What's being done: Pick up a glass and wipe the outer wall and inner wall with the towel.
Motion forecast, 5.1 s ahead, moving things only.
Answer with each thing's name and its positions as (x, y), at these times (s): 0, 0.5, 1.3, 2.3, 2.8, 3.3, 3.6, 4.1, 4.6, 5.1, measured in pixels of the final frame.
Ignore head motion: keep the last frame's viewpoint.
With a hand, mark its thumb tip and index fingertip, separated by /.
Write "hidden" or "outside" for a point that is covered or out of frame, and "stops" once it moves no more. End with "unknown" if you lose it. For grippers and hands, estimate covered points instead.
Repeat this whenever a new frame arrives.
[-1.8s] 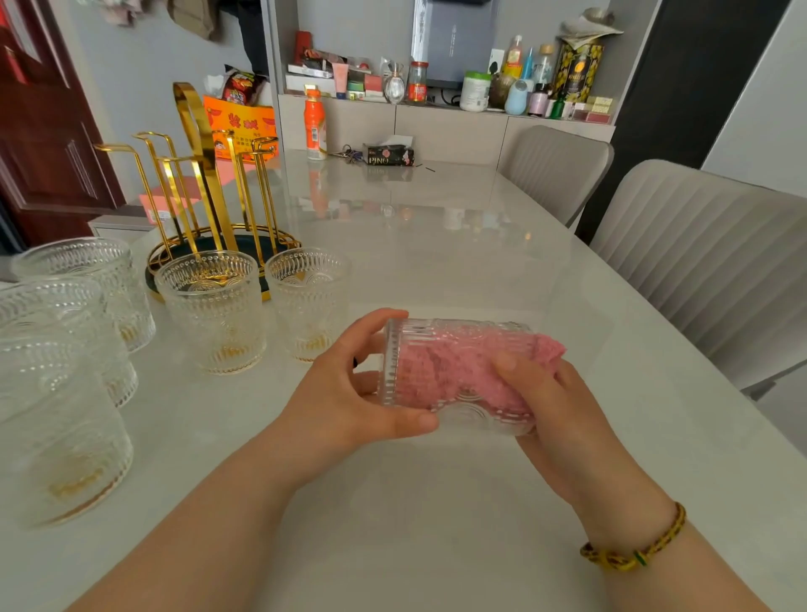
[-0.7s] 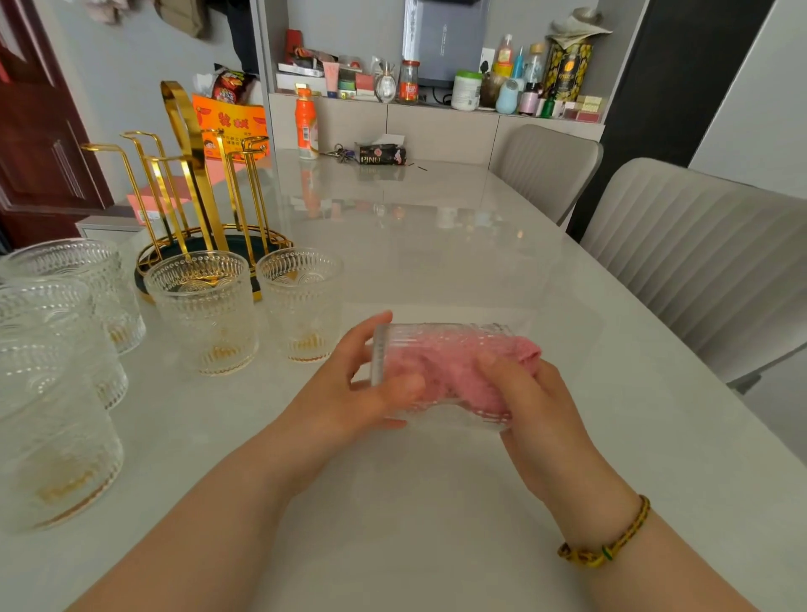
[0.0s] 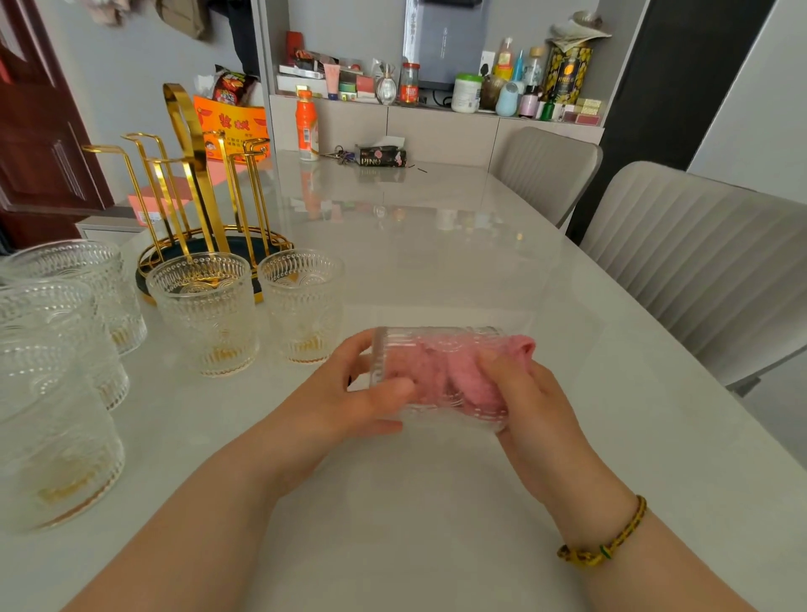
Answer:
clear patterned glass: (439, 375) (425, 388) (442, 366) (384, 348) (380, 333) (384, 344) (377, 341) (407, 385) (398, 360) (401, 370)
pink towel: (456, 372) (446, 383) (466, 365) (492, 343) (541, 327) (480, 309) (461, 322) (456, 336) (452, 372) (456, 343)
left hand: (418, 400)/(412, 325) (397, 363)/(418, 366) (428, 359)/(416, 337) (368, 332)/(379, 329) (331, 347)/(371, 305) (340, 352)/(379, 318) (329, 345)/(367, 315) (396, 342)/(421, 357) (380, 333)/(374, 301) (351, 306)/(385, 347)
right hand: (462, 351)/(438, 378) (449, 367)/(449, 391) (461, 371)/(449, 369) (497, 365)/(475, 328) (570, 306)/(556, 304) (482, 281)/(465, 282) (511, 273)/(455, 317) (426, 341)/(445, 307) (429, 336)/(415, 336) (425, 332)/(440, 308)

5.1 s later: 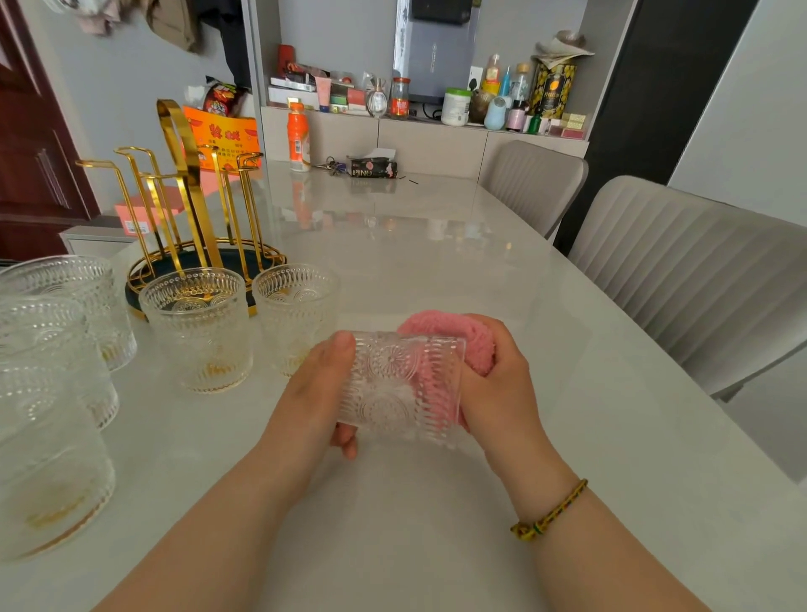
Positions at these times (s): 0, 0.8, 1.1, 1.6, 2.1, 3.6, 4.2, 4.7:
clear patterned glass: (397, 386) (399, 378) (395, 387) (392, 380) (390, 386) (393, 360) (372, 318) (359, 340)
pink towel: (451, 358) (454, 361) (453, 361) (439, 397) (444, 362) (464, 371) (449, 376) (462, 358)
left hand: (347, 323)/(381, 363) (369, 329)/(380, 333) (342, 326)/(387, 340) (364, 340)/(356, 312) (369, 322)/(369, 326) (350, 338)/(355, 305) (346, 330)/(336, 295) (408, 377)/(382, 335)
right hand: (420, 347)/(435, 324) (424, 339)/(429, 320) (429, 346)/(443, 330) (417, 353)/(404, 362) (417, 344)/(422, 325) (451, 326)/(433, 326) (462, 321)/(431, 323) (465, 336)/(456, 326)

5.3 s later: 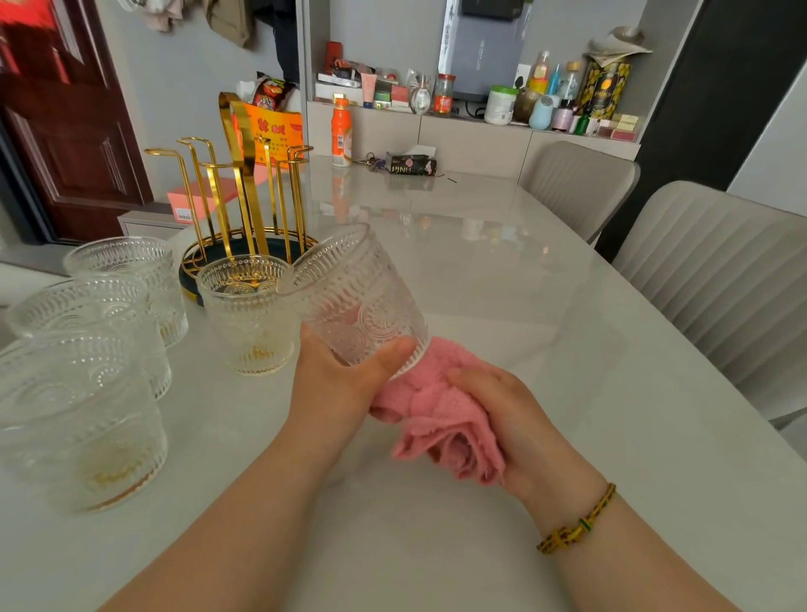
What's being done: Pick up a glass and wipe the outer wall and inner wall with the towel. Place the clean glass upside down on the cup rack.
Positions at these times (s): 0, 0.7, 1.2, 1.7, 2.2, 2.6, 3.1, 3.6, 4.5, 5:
clear patterned glass: (358, 305) (367, 300) (362, 302) (372, 304) (372, 307) (409, 333) (381, 261) (253, 81) (296, 187) (301, 202)
pink towel: (441, 406) (477, 385) (462, 401) (466, 412) (451, 421) (495, 365) (471, 313) (441, 326) (444, 336) (444, 337)
left hand: (424, 347)/(379, 292) (430, 354)/(400, 301) (426, 351)/(393, 299) (439, 358)/(401, 309) (428, 362)/(380, 299) (432, 390)/(394, 300) (404, 328)/(342, 242) (255, 107)/(225, 49) (317, 175)/(305, 121) (330, 169)/(313, 137)
right hand: (440, 377)/(412, 371) (465, 367)/(452, 358) (460, 372)/(428, 366) (456, 374)/(426, 368) (442, 395)/(407, 377) (496, 342)/(485, 335) (480, 287)/(463, 275) (451, 305)/(431, 293) (446, 313)/(433, 308) (445, 301)/(435, 300)

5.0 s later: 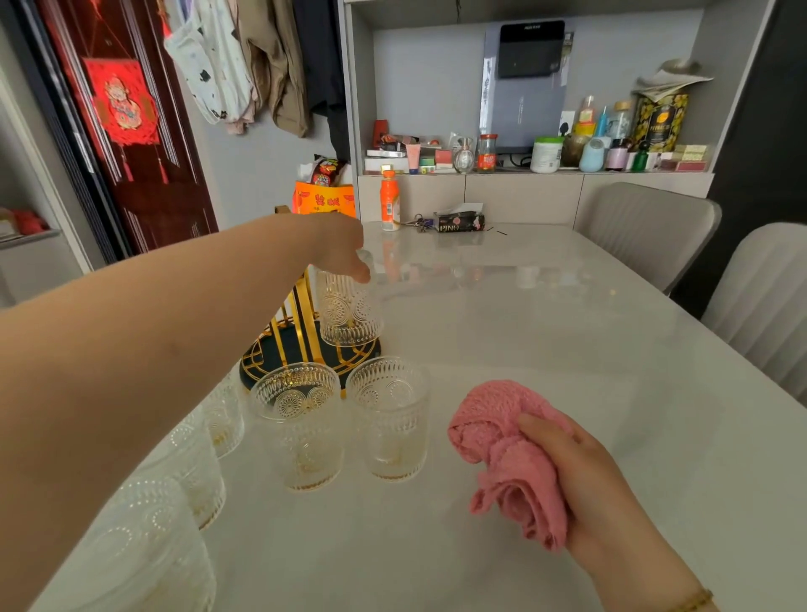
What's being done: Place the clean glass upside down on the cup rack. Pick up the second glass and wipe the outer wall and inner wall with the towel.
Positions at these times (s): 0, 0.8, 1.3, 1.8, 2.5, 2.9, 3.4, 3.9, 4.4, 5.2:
pink towel: (508, 457) (524, 457) (551, 439) (541, 435) (514, 488) (516, 501) (521, 494) (533, 482) (542, 472) (504, 504)
clear patterned glass: (390, 418) (390, 418) (407, 395) (449, 404) (445, 436) (438, 434) (439, 433) (455, 446) (464, 448) (438, 413)
left hand: (376, 266)/(359, 234) (440, 486)/(366, 432) (443, 414)/(367, 394) (466, 411)/(438, 386) (457, 444)/(461, 431) (436, 431)/(465, 430) (436, 434)/(461, 433) (451, 445)/(479, 442) (467, 450)/(485, 442) (441, 425)/(422, 411)
right hand: (505, 413)/(494, 410) (523, 420)/(524, 420) (550, 406)/(554, 404) (526, 401)/(533, 394) (481, 475)/(485, 453) (485, 479)/(486, 466) (488, 452)/(498, 443) (508, 429)/(520, 425) (530, 421)/(532, 416) (482, 473)/(486, 446)

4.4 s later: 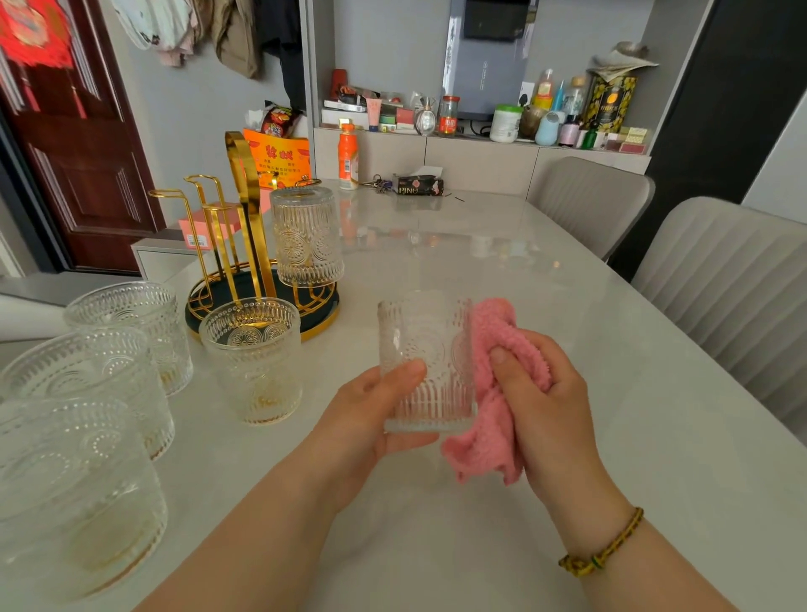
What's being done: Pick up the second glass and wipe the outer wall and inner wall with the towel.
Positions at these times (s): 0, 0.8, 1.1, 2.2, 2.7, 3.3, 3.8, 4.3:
pink towel: (494, 389) (461, 412) (500, 384) (511, 379) (499, 386) (495, 393) (499, 389) (519, 375)
clear patterned glass: (426, 361) (401, 335) (409, 336) (439, 353) (431, 343) (436, 340) (435, 355) (449, 357)
left hand: (428, 367)/(443, 368) (404, 346)/(383, 345) (411, 361)/(405, 351) (440, 392)/(430, 361) (431, 378)/(427, 349) (410, 365)/(414, 348) (448, 385)/(445, 374) (447, 400)/(454, 372)
right hand: (485, 347)/(489, 338) (441, 388)/(446, 361) (480, 346)/(490, 338) (491, 348)/(502, 336) (489, 362)/(483, 345) (473, 357)/(480, 345) (482, 348)/(492, 341) (502, 339)/(516, 329)

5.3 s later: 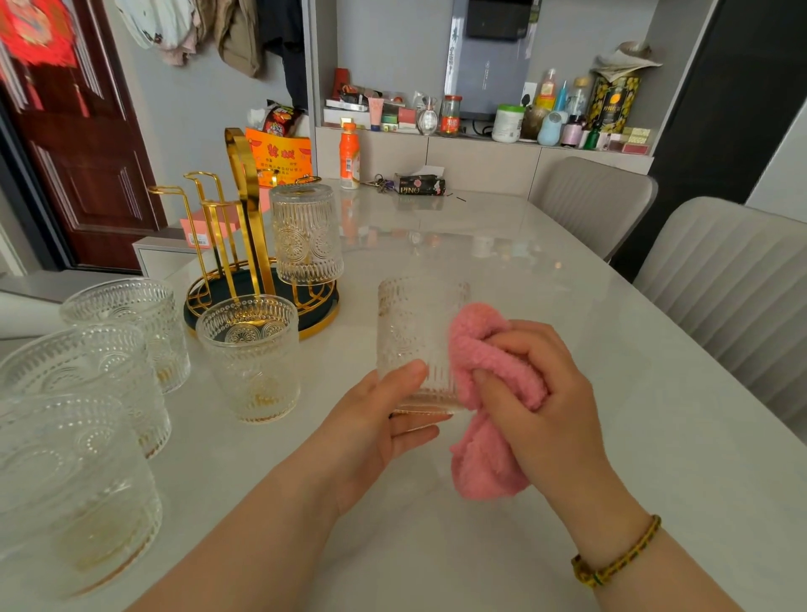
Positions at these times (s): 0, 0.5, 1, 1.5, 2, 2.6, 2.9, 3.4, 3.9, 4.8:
pink towel: (489, 397) (485, 402) (470, 408) (479, 408) (510, 385) (493, 399) (489, 389) (520, 387) (479, 406) (508, 380)
left hand: (445, 377)/(440, 367) (395, 354)/(423, 349) (435, 376)/(438, 365) (418, 358)/(428, 363) (453, 382)/(457, 364) (441, 369)/(444, 359) (439, 382)/(442, 367) (403, 355)/(427, 343) (392, 350)/(421, 341) (454, 405)/(459, 363)
right hand: (475, 375)/(469, 358) (464, 359)/(472, 347) (447, 386)/(448, 357) (453, 364)/(464, 358) (491, 344)/(503, 337) (480, 352)/(483, 350) (468, 366)/(475, 343) (509, 342)/(513, 339) (465, 381)/(470, 362) (490, 345)/(501, 335)

